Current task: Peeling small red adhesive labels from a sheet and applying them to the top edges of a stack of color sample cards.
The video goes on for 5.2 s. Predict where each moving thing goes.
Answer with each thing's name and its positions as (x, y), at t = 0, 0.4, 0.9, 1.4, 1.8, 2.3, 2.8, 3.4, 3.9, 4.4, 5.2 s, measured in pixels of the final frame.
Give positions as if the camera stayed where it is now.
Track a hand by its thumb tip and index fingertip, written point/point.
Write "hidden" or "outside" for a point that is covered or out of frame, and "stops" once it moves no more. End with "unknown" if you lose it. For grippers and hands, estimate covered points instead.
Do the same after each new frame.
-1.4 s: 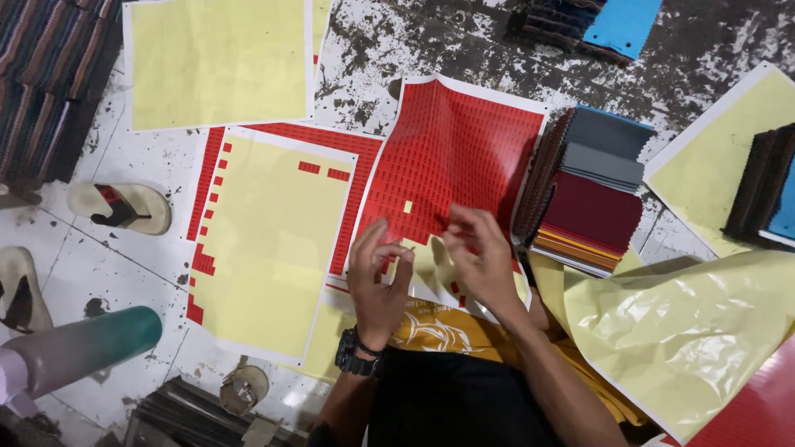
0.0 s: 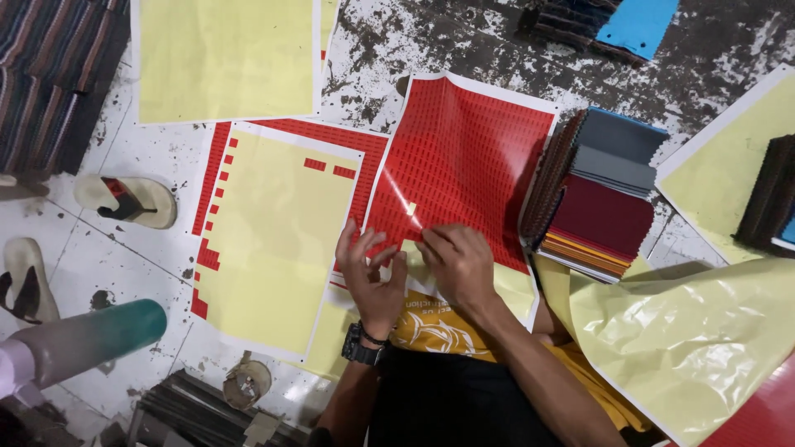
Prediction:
small red adhesive label: hidden hidden hidden (380, 305) (376, 301) (372, 291) (373, 289) (366, 292) stops
left hand: (401, 251)/(373, 231) (395, 251)/(368, 231) (365, 254)/(347, 226) (339, 265)/(328, 231) (337, 262)/(333, 234) (340, 254)/(344, 230) (332, 248)/(336, 226) (324, 258)/(327, 234) (332, 256)/(335, 235) (337, 254)/(342, 234) (330, 255)/(339, 232)
right hand: (418, 243)/(422, 235) (420, 240)/(424, 235) (418, 248)/(419, 247) (388, 299)/(396, 264) (408, 237)/(413, 227) (407, 243)/(411, 242) (381, 297)/(383, 279) (400, 239)/(406, 227) (401, 255)/(409, 228) (403, 251)/(408, 243) (400, 258)/(404, 247)

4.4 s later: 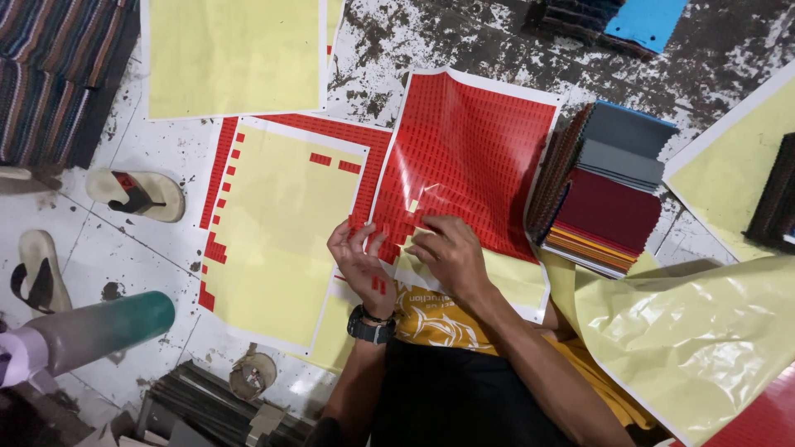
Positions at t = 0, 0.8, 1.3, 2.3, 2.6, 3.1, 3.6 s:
small red adhesive label: hidden hidden hidden (644, 204) (653, 127) (596, 123) hidden
small red adhesive label: (375, 283) (371, 284) (387, 272) hidden hidden hidden hidden
small red adhesive label: (383, 287) (378, 289) (398, 275) hidden hidden hidden hidden
left hand: (343, 248)/(348, 228) (335, 250)/(345, 227) (347, 230)/(358, 198) (645, 166)/(648, 197) (598, 133)/(606, 100) (576, 118)/(591, 122) (578, 122)/(601, 118)
right hand: (408, 246)/(414, 238) (405, 253)/(409, 242) (419, 285)/(420, 283) (658, 214)/(654, 209) (663, 135)/(660, 136) (606, 126)/(603, 128) (609, 137)/(615, 113)

